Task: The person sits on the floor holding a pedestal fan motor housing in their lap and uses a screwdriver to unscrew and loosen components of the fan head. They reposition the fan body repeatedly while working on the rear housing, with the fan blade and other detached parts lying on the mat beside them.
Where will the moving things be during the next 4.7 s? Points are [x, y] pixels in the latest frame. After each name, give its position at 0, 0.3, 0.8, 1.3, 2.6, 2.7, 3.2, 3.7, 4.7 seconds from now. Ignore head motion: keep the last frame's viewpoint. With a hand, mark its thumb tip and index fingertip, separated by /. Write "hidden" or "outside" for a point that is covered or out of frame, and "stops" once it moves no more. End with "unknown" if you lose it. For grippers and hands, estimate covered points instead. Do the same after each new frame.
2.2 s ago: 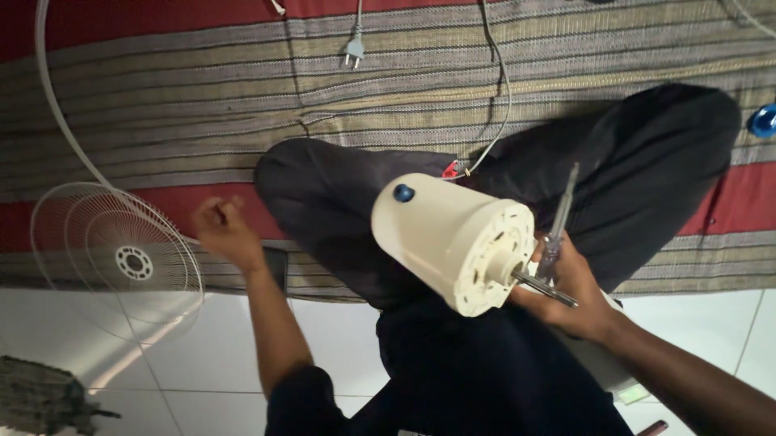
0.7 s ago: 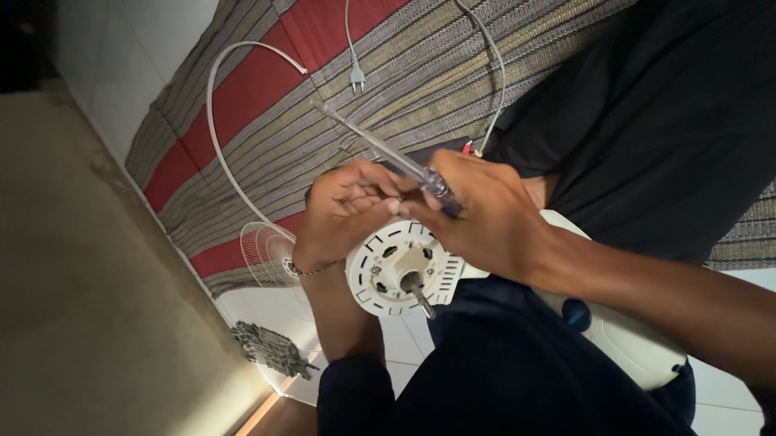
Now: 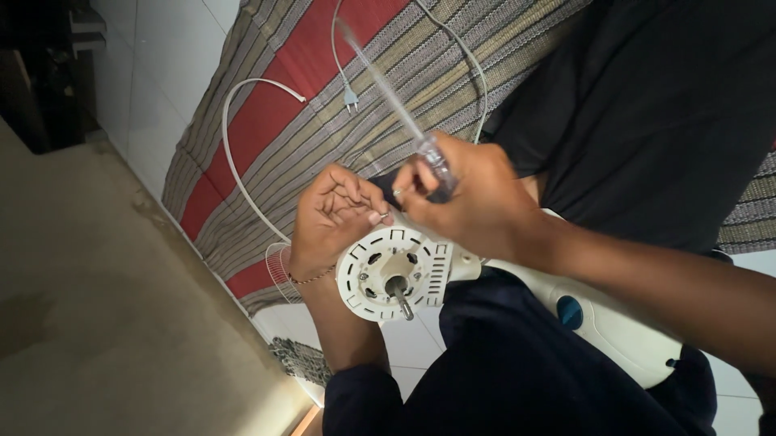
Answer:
white fan body with motor housing: [400, 269] [398, 270] [407, 267] [414, 270] [423, 265] stops
clear-handled screwdriver: [404, 119] [409, 215] [416, 236] [407, 217] [422, 172] [423, 171] [568, 243] [558, 226] [555, 227]
left hand: [378, 215]/[356, 196] [378, 211]/[361, 191] [399, 204]/[386, 178] [420, 200]/[406, 173] [430, 201]/[422, 172] stops
right hand: [406, 199]/[424, 189] [416, 254]/[423, 240] [430, 249]/[425, 238] [440, 246]/[447, 227] [450, 242]/[482, 209] [449, 243]/[483, 210] [603, 276]/[582, 231] [598, 259]/[569, 216] [598, 260]/[567, 214]

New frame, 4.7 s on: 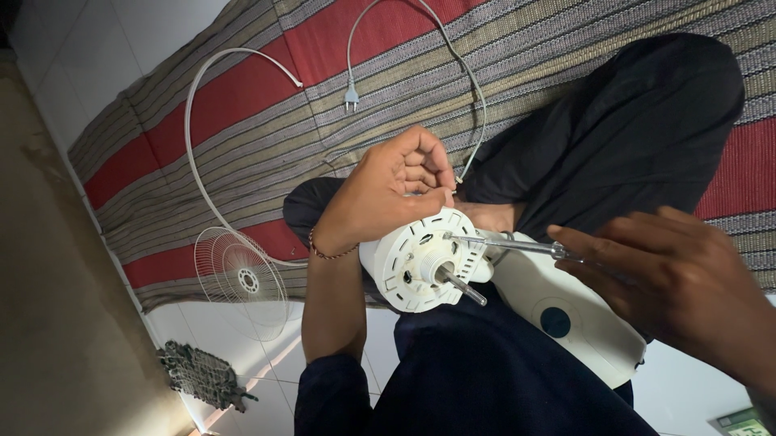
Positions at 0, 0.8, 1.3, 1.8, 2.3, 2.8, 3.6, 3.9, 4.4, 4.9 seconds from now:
clear-handled screwdriver: [541, 248] [528, 264] [523, 263] [512, 253] [512, 251] [514, 261] [506, 262] [511, 259] [507, 265] [503, 272]
left hand: [448, 198]/[443, 170] [448, 200]/[442, 171] [446, 198]/[440, 172] [439, 199]/[435, 168] [439, 199]/[435, 170] [444, 198]/[441, 171] [432, 201]/[429, 171] stops
right hand: [571, 282]/[555, 238] [566, 314]/[552, 254] [559, 311]/[549, 246] [569, 299]/[534, 245] [560, 290]/[570, 265] [555, 311]/[581, 296] [538, 293]/[537, 264] [544, 293]/[541, 262] [533, 300]/[537, 272] [532, 309]/[538, 289]

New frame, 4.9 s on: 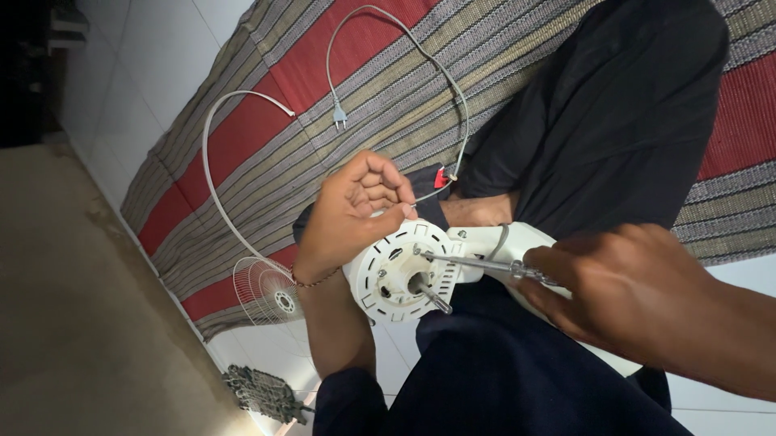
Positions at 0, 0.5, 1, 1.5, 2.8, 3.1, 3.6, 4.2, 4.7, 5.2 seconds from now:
white fan body with motor housing: [404, 268] [404, 268] [403, 269] [403, 268] [404, 270] [404, 270] [396, 259] [389, 247] [389, 247] [394, 244]
clear-handled screwdriver: [500, 266] [495, 258] [493, 260] [492, 264] [480, 275] [480, 273] [472, 247] [465, 240] stops
left hand: [408, 212]/[397, 183] [403, 213]/[395, 183] [404, 211]/[395, 183] [403, 210]/[395, 183] [400, 219]/[391, 189] [401, 218]/[392, 188] [389, 195]/[386, 169] [383, 179]/[379, 155] [384, 179]/[379, 154] [390, 177]/[387, 149]
right hand: [532, 300]/[539, 278] [532, 296]/[539, 268] [526, 297]/[542, 277] [528, 300]/[547, 287] [521, 323]/[504, 295] [511, 319]/[528, 295] [494, 274]/[517, 249] [487, 275]/[510, 260] [482, 273]/[512, 265] [499, 268]/[518, 255]

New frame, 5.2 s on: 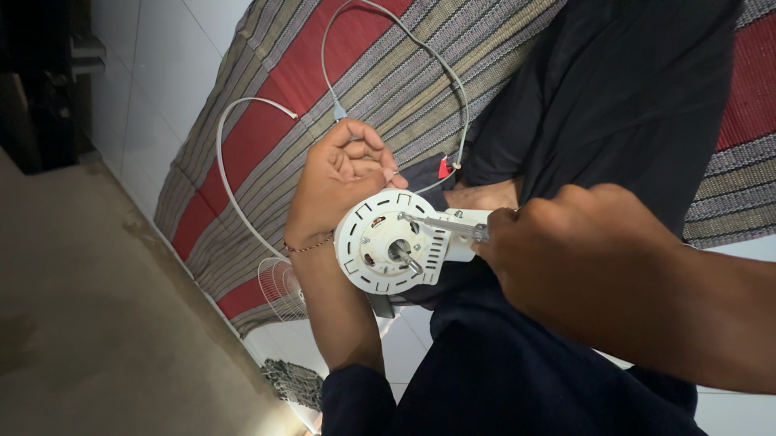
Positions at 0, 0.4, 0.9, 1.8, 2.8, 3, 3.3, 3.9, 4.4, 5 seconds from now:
clear-handled screwdriver: [461, 228] [463, 230] [472, 220] [498, 229] [421, 201] [425, 199] [422, 201] [425, 200] [425, 202] [421, 213]
left hand: [383, 174]/[377, 146] [388, 173]/[382, 143] [406, 168]/[398, 140] [411, 167]/[404, 142] [365, 179]/[357, 158] [357, 176]/[361, 173] [341, 179]/[356, 174] [363, 234]/[393, 200] [356, 240]/[388, 204] [363, 338]/[372, 214]
right hand: [497, 261]/[517, 246] [497, 253]/[499, 225] [536, 264]/[534, 221] [565, 293]/[561, 247] [440, 266]/[442, 211] [444, 266]/[444, 216] [443, 265]/[444, 219] [445, 270]/[443, 214] [447, 272]/[443, 213] [453, 278]/[447, 230]

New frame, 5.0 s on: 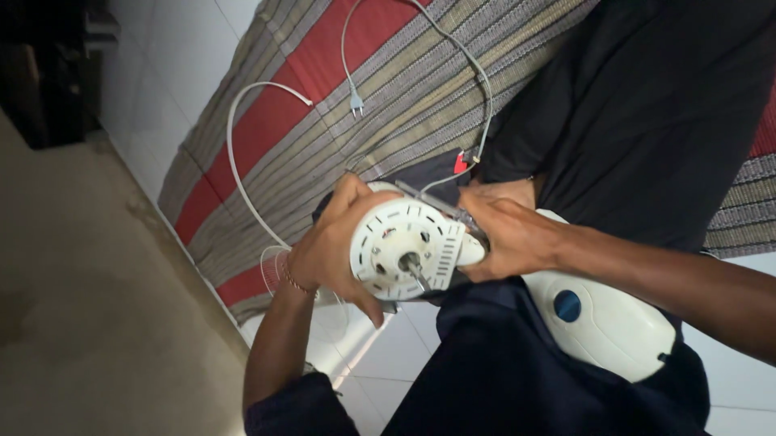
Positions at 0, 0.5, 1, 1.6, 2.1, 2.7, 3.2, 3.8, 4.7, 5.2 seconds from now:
white fan body with motor housing: [406, 245] [403, 247] [396, 249] [397, 241] [406, 229] [413, 211] [427, 188] [432, 152] [455, 138] [445, 142]
clear-handled screwdriver: [439, 205] [436, 199] [419, 206] [425, 201] [450, 189] [467, 179] [486, 169] [503, 161] [515, 146] [486, 170]
left hand: [377, 327]/[394, 201] [404, 312]/[384, 205] [391, 311]/[379, 204] [392, 308]/[362, 198] [441, 274]/[357, 211] [444, 264]/[358, 236] [466, 231]/[433, 212] [448, 219]/[466, 174] [454, 212]/[472, 160] [456, 212]/[481, 158]
right hand: [468, 272]/[464, 223] [466, 270]/[463, 214] [459, 274]/[460, 228] [460, 270]/[464, 223] [470, 260]/[460, 206] [469, 251]/[477, 203] [475, 230]/[480, 191] [453, 219]/[468, 166] [515, 186]/[505, 132] [480, 199]/[447, 139]

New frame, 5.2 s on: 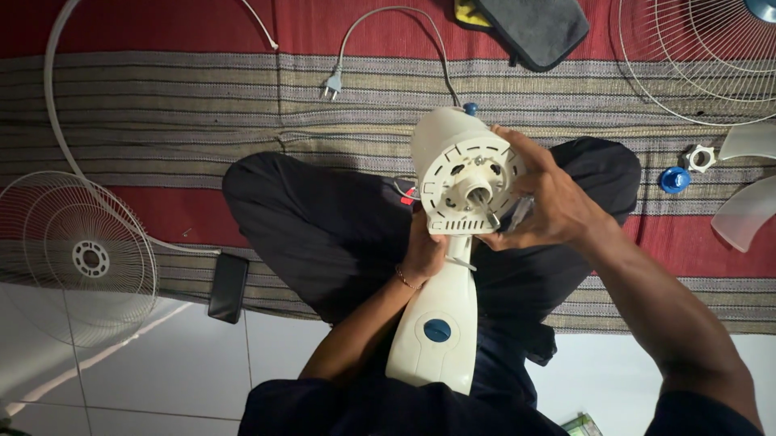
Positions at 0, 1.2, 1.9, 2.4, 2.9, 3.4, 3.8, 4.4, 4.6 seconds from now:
white fan body with motor housing: [466, 176] [472, 177] [479, 178] [495, 179] [485, 179] stops
clear-handled screwdriver: [515, 214] [532, 259] [528, 257] [537, 254] [552, 249] stops
left hand: [440, 237]/[456, 202] [445, 234]/[457, 207] [452, 237]/[465, 205] [493, 253]/[487, 210] [491, 251]/[484, 208] stops
right hand: [479, 235]/[511, 177] [546, 295]/[554, 260] [543, 298]/[563, 289] [571, 319]/[589, 281] [579, 290]/[593, 289] [563, 281]/[578, 275] [558, 279]/[568, 257] stops

